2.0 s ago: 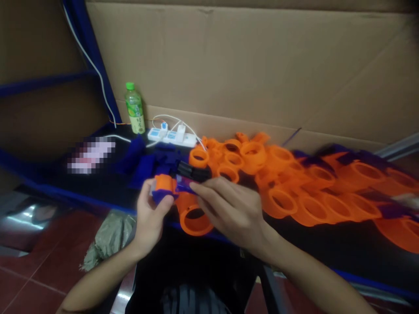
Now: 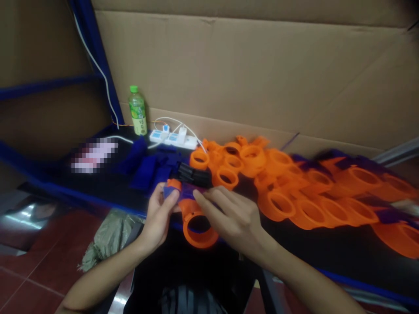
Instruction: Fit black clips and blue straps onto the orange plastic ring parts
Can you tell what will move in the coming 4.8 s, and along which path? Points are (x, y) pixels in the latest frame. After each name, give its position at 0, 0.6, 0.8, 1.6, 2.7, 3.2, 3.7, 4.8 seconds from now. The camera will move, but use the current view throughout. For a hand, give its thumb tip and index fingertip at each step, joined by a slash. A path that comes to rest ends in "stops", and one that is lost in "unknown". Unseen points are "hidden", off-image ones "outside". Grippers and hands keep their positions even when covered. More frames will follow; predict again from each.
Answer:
orange plastic ring part: (195, 220) (189, 225) (190, 239) (201, 246) (234, 213) (297, 181) (327, 166) hidden
blue plastic strap: (189, 192) (211, 227) (212, 241) (218, 250) (222, 191) (287, 165) (321, 152) hidden
left hand: (176, 190)/(173, 186) (198, 252)/(189, 200) (200, 275)/(196, 213) (201, 278)/(211, 224) (198, 210)/(189, 183) (204, 217)/(210, 212) (209, 224)/(213, 220) (208, 223)/(212, 223)
right hand: (204, 200)/(197, 194) (206, 211)/(202, 204) (207, 224)/(209, 219) (216, 227)/(226, 233) (240, 218)/(250, 192) unknown

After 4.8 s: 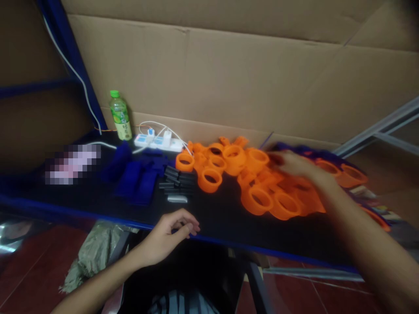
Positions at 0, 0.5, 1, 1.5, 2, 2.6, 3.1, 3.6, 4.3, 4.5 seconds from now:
orange plastic ring part: hidden hidden hidden (181, 229) (161, 235) (165, 237) (169, 243) (168, 238) (172, 235) (173, 238)
serrated metal blade: hidden hidden hidden hidden (177, 198) (183, 186) (174, 195) (172, 191) (167, 188) (168, 190)
black cylindrical clip: hidden hidden hidden hidden hidden hidden hidden (187, 180) (172, 193) (168, 196)
left hand: (193, 223)/(198, 223) (193, 222)/(197, 224) (193, 222)/(197, 224) (166, 205)/(168, 184) (160, 196)/(166, 191) (168, 198)/(172, 192) (180, 204)/(179, 198) (174, 198)/(175, 190) (176, 199)/(172, 191) (176, 200)/(174, 194)

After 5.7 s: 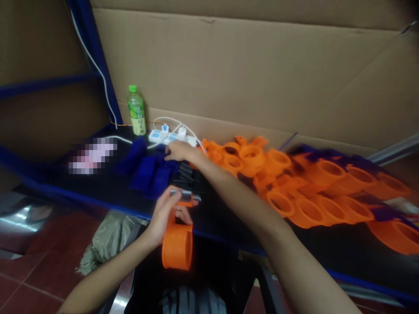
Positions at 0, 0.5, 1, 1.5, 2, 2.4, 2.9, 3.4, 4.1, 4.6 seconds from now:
orange plastic ring part: (177, 238) (180, 233) (186, 233) (180, 245) (181, 254) (183, 263) (183, 255) (178, 256) (201, 230) (210, 237)
serrated metal blade: (185, 192) (173, 185) (171, 185) (177, 189) (181, 196) (191, 201) (188, 206) (186, 206) (174, 193) (182, 200)
black cylindrical clip: (185, 198) (175, 190) (176, 189) (179, 195) (181, 203) (190, 208) hidden hidden hidden hidden
small blue end cap: (168, 152) (183, 166) (186, 181) (190, 197) (194, 208) (202, 218) (193, 218) (191, 214) (181, 197) (192, 206)
blue plastic strap: hidden hidden hidden hidden hidden hidden (163, 182) (159, 181) (198, 200) (209, 204)
left hand: (181, 190)/(183, 194) (173, 185)/(180, 190) (176, 185)/(178, 188) (180, 190)/(186, 196) (189, 208)/(188, 201) (192, 215)/(196, 196) (202, 220)/(199, 213) (200, 216)/(197, 212) (189, 197)/(186, 189) (204, 209)/(193, 197)
right hand: (166, 159)/(167, 154) (184, 159)/(173, 154) (190, 188)/(181, 172) (195, 205)/(187, 184) (200, 215)/(191, 193) (203, 227)/(202, 206) (190, 185)/(189, 192) (152, 160)/(158, 162) (215, 210)/(204, 195) (219, 214)/(209, 198)

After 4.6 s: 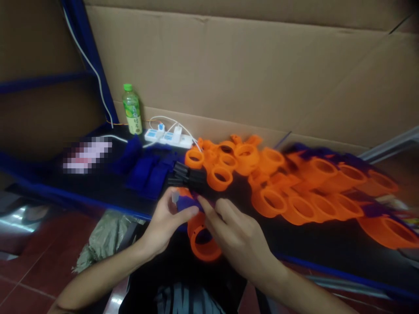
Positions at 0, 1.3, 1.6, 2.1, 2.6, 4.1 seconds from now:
orange plastic ring part: (202, 234) (198, 239) (197, 244) (194, 229) (196, 235) (178, 249)
serrated metal blade: (175, 198) (182, 223) (186, 219) (197, 214) (200, 218) hidden
small blue end cap: (185, 204) (189, 245) (192, 239) (194, 238) (199, 247) (215, 234)
blue plastic strap: (202, 201) (212, 238) (211, 237) hidden hidden hidden
left hand: (196, 207)/(187, 195) (205, 252)/(201, 206) (205, 251)/(205, 206) (205, 239)/(204, 217) (203, 235)/(200, 223) (201, 235)/(209, 212)
right hand: (212, 211)/(202, 196) (209, 218)/(210, 220) (207, 216)/(210, 224) (203, 220)/(202, 208) (203, 222)/(207, 224) (208, 222)/(210, 228)

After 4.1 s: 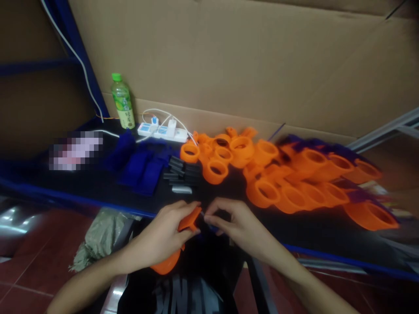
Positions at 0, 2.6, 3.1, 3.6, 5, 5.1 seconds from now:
orange plastic ring part: (175, 244) hidden hidden hidden (279, 160) (279, 160)
orange plastic ring part: (265, 153) (265, 153) (265, 153) hidden (165, 222) (165, 222)
left hand: (198, 229)/(205, 206) (200, 221)/(209, 222) (199, 223)/(209, 224) (198, 220)/(207, 222) (166, 185)/(171, 183) (166, 184)/(170, 182)

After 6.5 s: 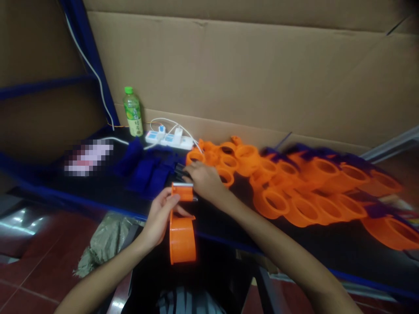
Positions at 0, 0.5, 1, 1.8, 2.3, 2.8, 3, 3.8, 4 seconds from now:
orange plastic ring part: (182, 232) (183, 227) (187, 230) (182, 233) (171, 233) (171, 234) (172, 234) (174, 239) (175, 242)
serrated metal blade: (183, 184) (179, 181) (180, 183) (180, 188) (168, 185) (165, 185) (165, 184) (172, 187) (173, 188)
black cylindrical clip: (185, 171) (191, 165) (184, 188) (180, 193) (168, 191) (168, 190) (168, 189) (173, 192) (173, 194)
small blue end cap: hidden hidden hidden hidden hidden (166, 160) (163, 156) (185, 192) (184, 199)
left hand: (179, 193)/(182, 191) (178, 191)/(180, 188) (180, 193)/(181, 187) (181, 195)/(179, 192) (160, 184)/(182, 195) (169, 188)/(181, 193) (168, 186)/(180, 193) (179, 195)/(178, 190) (181, 197)/(178, 192)
right hand: (185, 175)/(185, 172) (195, 170)/(195, 165) (194, 189)/(191, 185) (191, 199)/(188, 197) (169, 163)/(167, 157) (169, 164)/(163, 158) (162, 160)/(157, 153) (189, 198)/(183, 187) (190, 202)/(182, 193)

